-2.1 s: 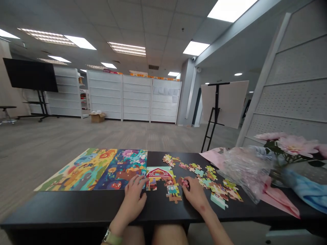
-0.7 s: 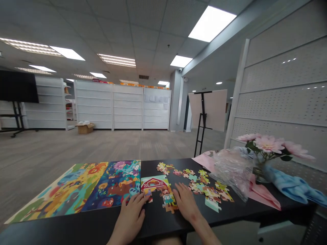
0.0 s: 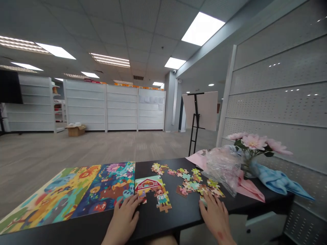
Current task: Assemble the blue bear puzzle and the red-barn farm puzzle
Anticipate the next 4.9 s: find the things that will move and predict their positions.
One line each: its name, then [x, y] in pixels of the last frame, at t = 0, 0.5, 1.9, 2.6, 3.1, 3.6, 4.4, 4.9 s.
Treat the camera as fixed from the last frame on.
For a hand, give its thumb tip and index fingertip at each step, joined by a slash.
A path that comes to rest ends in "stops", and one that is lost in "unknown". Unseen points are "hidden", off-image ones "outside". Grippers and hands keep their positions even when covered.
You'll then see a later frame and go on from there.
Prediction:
pale mint puzzle piece: [203, 200] [196, 201] [190, 200] [185, 197] stops
right hand: [201, 201]/[203, 192] [200, 204]/[193, 201] [185, 205]/[184, 187] [181, 199]/[180, 189] [198, 191]/[193, 185] [198, 190]/[199, 184] [197, 189]/[197, 188] [174, 173]/[171, 173]

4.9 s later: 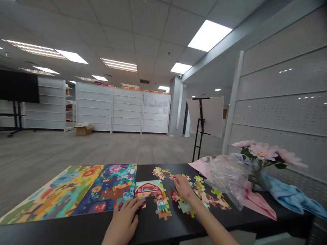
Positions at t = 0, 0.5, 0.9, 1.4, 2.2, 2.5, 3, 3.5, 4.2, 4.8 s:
green and cream puzzle piece: hidden hidden [163, 173] [157, 188] [143, 216] stops
left hand: [133, 216]/[144, 203] [136, 217]/[143, 205] [130, 217]/[141, 202] [129, 220]/[142, 200] [136, 222]/[142, 208] [135, 223]/[142, 209] [136, 224]/[142, 212] [136, 223]/[142, 211] [134, 219]/[143, 205] [134, 219]/[143, 205]
right hand: [175, 179]/[172, 178] [158, 172]/[154, 168] [164, 174]/[164, 172] [158, 187]/[155, 181] [158, 214]/[149, 206] [159, 213]/[151, 204] [159, 215]/[150, 206] [159, 216]/[149, 210] [185, 211]/[184, 201] [180, 200]/[178, 189]

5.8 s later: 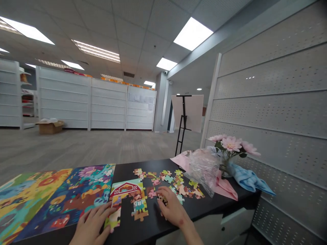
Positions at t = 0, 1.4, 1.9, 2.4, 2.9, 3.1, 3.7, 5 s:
red barn door puzzle piece: hidden [173, 196] [126, 200] [128, 198] [132, 199] stops
left hand: [108, 224]/[116, 209] [104, 230]/[114, 215] [106, 230]/[120, 205] [113, 217]/[120, 208] [114, 216]/[123, 206] [114, 216]/[123, 207] [114, 217]/[123, 207] [115, 222]/[122, 209]
right hand: [160, 200]/[155, 195] [174, 206]/[173, 198] [132, 207]/[124, 205] [131, 208]/[123, 208] [144, 198]/[135, 194] [144, 197]/[136, 195] [132, 202]/[130, 202] [134, 207]/[129, 203]

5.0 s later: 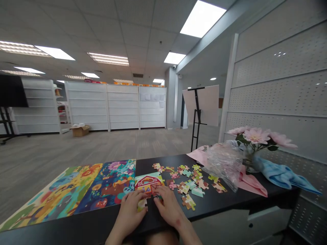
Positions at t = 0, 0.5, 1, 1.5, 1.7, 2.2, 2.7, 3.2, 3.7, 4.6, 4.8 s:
pink pig corner puzzle piece: hidden [172, 187] [172, 187] [172, 187] [174, 190] [181, 191] [145, 222] [145, 223] [144, 221] stops
left hand: [143, 209]/[148, 199] [138, 206]/[146, 194] [132, 205]/[140, 189] [133, 205]/[141, 189] [134, 204]/[141, 190] [135, 203]/[143, 192] [136, 201]/[142, 192] [134, 219]/[142, 206] [135, 224]/[141, 217] [140, 227]/[145, 212] [139, 225]/[144, 211]

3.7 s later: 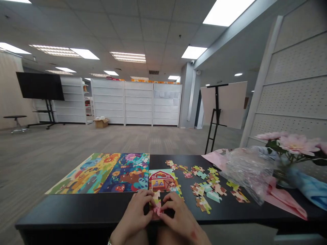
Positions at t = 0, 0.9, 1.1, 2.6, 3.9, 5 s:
pink pig edge puzzle piece: [188, 174] [188, 175] [188, 175] [167, 209] stops
left hand: [150, 213]/[156, 208] [154, 216]/[159, 204] [153, 214]/[158, 203] [153, 213]/[163, 206] stops
right hand: [162, 214]/[160, 213] [187, 179]/[183, 176] [191, 176]/[187, 172] [223, 208]/[215, 198] [219, 209]/[216, 201] [238, 212]/[236, 211]

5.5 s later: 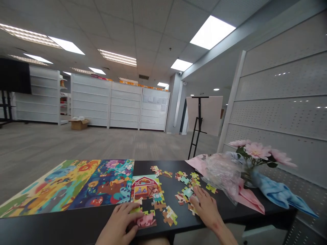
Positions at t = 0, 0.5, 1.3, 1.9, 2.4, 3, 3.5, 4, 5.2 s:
green and brown puzzle piece: [167, 174] [167, 174] [166, 173] [158, 208] [159, 210] stops
left hand: [134, 226]/[144, 216] [135, 226]/[144, 216] [133, 228]/[145, 216] [133, 228]/[145, 216] [134, 227]/[146, 216] [154, 225]/[162, 216] [129, 199]/[129, 195] [132, 201]/[132, 198] [133, 201]/[134, 200]
right hand: [194, 198]/[192, 190] [190, 198]/[188, 191] [167, 176]/[167, 173] [166, 220]/[160, 221] [166, 223]/[161, 224] [168, 220]/[160, 214] [173, 216]/[163, 212] [173, 215]/[165, 208] [174, 216]/[170, 200]

